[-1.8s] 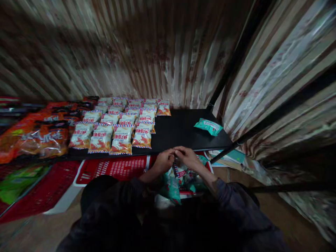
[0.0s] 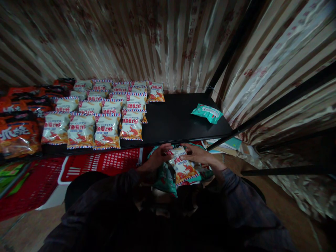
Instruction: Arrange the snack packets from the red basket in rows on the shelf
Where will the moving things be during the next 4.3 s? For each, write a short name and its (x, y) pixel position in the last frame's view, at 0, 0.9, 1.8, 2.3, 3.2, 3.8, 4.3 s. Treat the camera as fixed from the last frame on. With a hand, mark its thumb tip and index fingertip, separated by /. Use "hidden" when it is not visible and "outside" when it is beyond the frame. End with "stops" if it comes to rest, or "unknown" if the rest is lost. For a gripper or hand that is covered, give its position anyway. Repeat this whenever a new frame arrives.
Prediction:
white and orange snack packet with striped edges: (183, 166) (176, 154) (176, 139) (179, 134) (170, 124) (172, 125) (169, 138)
left hand: (174, 157)/(172, 146) (170, 143)/(172, 142) (172, 134)/(171, 132) (174, 139)/(173, 137) (168, 132)/(165, 132) (166, 127)/(164, 127) (163, 122)/(162, 127)
right hand: (179, 159)/(178, 146) (181, 144)/(180, 141) (180, 138)/(178, 131) (184, 132)/(183, 128) (177, 138)/(178, 132) (177, 140)/(177, 134) (181, 147)/(177, 143)

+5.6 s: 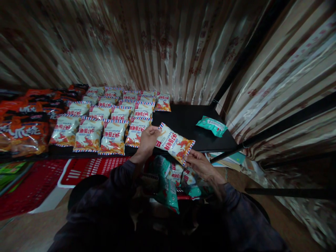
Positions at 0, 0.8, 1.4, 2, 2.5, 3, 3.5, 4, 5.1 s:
white and orange snack packet with striped edges: (174, 143) (181, 141) (177, 139) (174, 139) (173, 138) (176, 141) (172, 149) (175, 147) (183, 142)
left hand: (164, 129)/(160, 131) (166, 131)/(161, 128) (165, 129)/(162, 126) (159, 125)/(161, 127) (158, 128)/(158, 129) (163, 131)/(163, 130) (167, 131)/(167, 130) (166, 129)/(165, 130) (170, 137)/(168, 137)
right hand: (182, 158)/(181, 154) (193, 152)/(197, 153) (195, 151)/(192, 152) (190, 152)/(185, 152) (190, 148)/(193, 142) (190, 147)/(190, 146) (188, 150)/(187, 146) (191, 147)/(190, 144) (200, 140)/(200, 140)

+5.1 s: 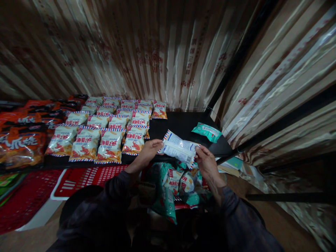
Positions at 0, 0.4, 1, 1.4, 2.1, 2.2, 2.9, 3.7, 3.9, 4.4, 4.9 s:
white and orange snack packet with striped edges: (179, 148) (175, 146) (175, 144) (178, 142) (178, 142) (178, 142) (175, 143) (178, 143) (179, 146) (174, 145) (167, 145)
left hand: (167, 145)/(164, 144) (161, 138)/(159, 140) (161, 137)/(158, 138) (163, 138)/(159, 139) (162, 139)/(159, 138) (162, 139)/(159, 139) (159, 140)/(157, 130) (160, 137)/(160, 133) (163, 141)/(163, 137) (168, 146)/(162, 141) (165, 148)/(159, 139)
right hand: (195, 147)/(196, 147) (188, 151)/(188, 146) (187, 152)/(189, 148) (190, 151)/(193, 148) (190, 151)/(195, 146) (190, 151)/(195, 146) (192, 151)/(189, 149) (190, 151)/(189, 159) (187, 151)/(186, 156) (180, 153)/(180, 154) (183, 150)/(182, 158)

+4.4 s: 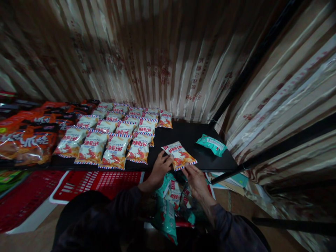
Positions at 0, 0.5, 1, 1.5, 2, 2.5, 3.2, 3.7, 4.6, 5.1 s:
white and orange snack packet with striped edges: (179, 155) (173, 155) (170, 145) (168, 125) (165, 125) (166, 125) (165, 126) stops
left hand: (173, 156)/(166, 149) (170, 158)/(164, 147) (167, 149)/(166, 138) (167, 131)/(164, 120) (168, 130)/(166, 123) (167, 136)/(165, 125) (167, 136)/(167, 128) (175, 181)/(181, 181) (170, 184)/(172, 185) (172, 183)/(174, 185)
right hand: (185, 164)/(185, 165) (188, 161)/(186, 170) (176, 150)/(178, 144) (172, 130)/(176, 126) (167, 131)/(170, 126) (168, 124)/(170, 121) (173, 128)/(175, 124) (185, 171)/(179, 169) (176, 183)/(173, 184) (180, 176)/(176, 176)

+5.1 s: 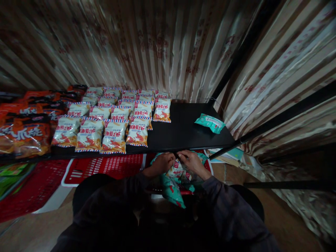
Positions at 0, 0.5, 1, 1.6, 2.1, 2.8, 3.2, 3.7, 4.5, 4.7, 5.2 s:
white and orange snack packet with striped edges: (177, 169) (179, 167) (179, 166) (181, 160) (182, 145) (173, 139) (170, 133) (171, 134) (174, 130) stops
left hand: (172, 162)/(174, 163) (172, 157)/(174, 159) (171, 155)/(172, 157) (177, 145)/(178, 149) (178, 134)/(179, 137) (170, 128)/(167, 134) (163, 123)/(162, 131) (163, 124)/(161, 131) (173, 135)/(168, 130) (172, 135)/(167, 130) (171, 134)/(166, 128)
right hand: (180, 155)/(176, 155) (183, 160)/(179, 154) (185, 156)/(183, 157) (184, 142)/(184, 145) (186, 128)/(185, 130) (184, 132)/(185, 123) (176, 141)/(175, 140) (174, 144)/(174, 145) (178, 138)/(178, 141) (181, 136)/(178, 137) (182, 137)/(184, 136)

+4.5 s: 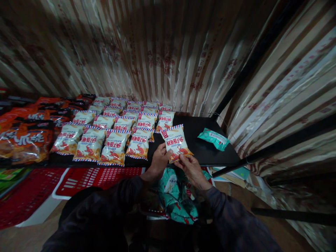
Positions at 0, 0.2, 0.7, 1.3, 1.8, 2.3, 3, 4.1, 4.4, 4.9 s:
white and orange snack packet with striped edges: (176, 143) (174, 142) (176, 143) (171, 151) (173, 151) (178, 151) (180, 148) (172, 148) (174, 150) (181, 165)
left hand: (175, 150)/(170, 144) (174, 150)/(169, 143) (174, 148)/(169, 142) (168, 137)/(164, 137) (168, 137)/(165, 138) (170, 138)/(167, 139) (168, 139)/(167, 138) (159, 136)/(161, 138) (163, 137)/(163, 139) (178, 149)/(180, 151)
right hand: (181, 154)/(180, 157) (184, 152)/(180, 151) (185, 152)/(187, 151) (185, 154)/(183, 152) (187, 155)/(184, 150) (191, 153)/(188, 157) (195, 156)/(190, 153) (175, 171)/(169, 161) (191, 152)/(190, 145) (191, 149)/(188, 150)

